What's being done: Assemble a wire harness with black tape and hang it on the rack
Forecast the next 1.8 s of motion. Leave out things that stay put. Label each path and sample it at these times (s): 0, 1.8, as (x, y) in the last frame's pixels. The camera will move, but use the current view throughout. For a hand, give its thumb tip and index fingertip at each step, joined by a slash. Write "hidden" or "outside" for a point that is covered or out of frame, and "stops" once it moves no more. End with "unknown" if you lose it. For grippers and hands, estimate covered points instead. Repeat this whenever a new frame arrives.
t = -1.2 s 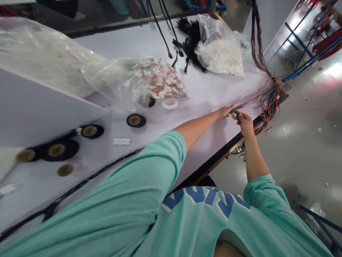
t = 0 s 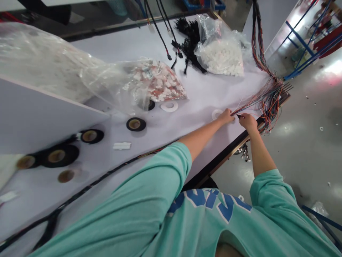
small black tape roll: (239, 117) (237, 110)
right hand: (240, 118)/(238, 119) (236, 109)/(238, 103)

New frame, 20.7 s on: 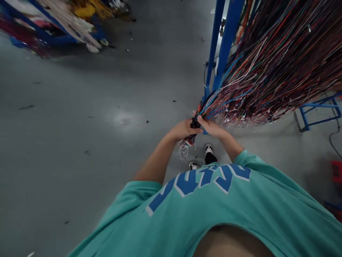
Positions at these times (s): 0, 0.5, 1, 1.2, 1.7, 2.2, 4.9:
bundle of long multicolored wires: (219, 96) (197, 67) (194, 73) (198, 77) (201, 81) (214, 94) (206, 90)
left hand: (202, 131)/(198, 130) (171, 103)/(169, 105) (173, 103)/(170, 104) (177, 105)/(174, 107) (181, 109)/(178, 111) (196, 112)/(197, 114) (183, 121)/(186, 117)

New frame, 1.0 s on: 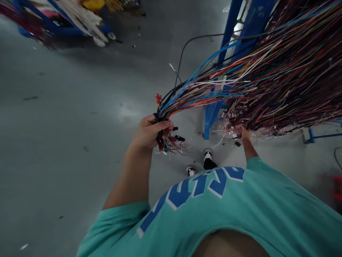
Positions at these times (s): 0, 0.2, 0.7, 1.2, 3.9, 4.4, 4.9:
bundle of long multicolored wires: (198, 91) (202, 95) (205, 99) (219, 111) (210, 110) (212, 105) (218, 104)
left hand: (171, 124)/(168, 126) (176, 126)/(173, 128) (180, 129)/(177, 130) (197, 129)/(198, 129) (182, 144)/(185, 136) (186, 142)/(182, 134) (196, 138)/(188, 133)

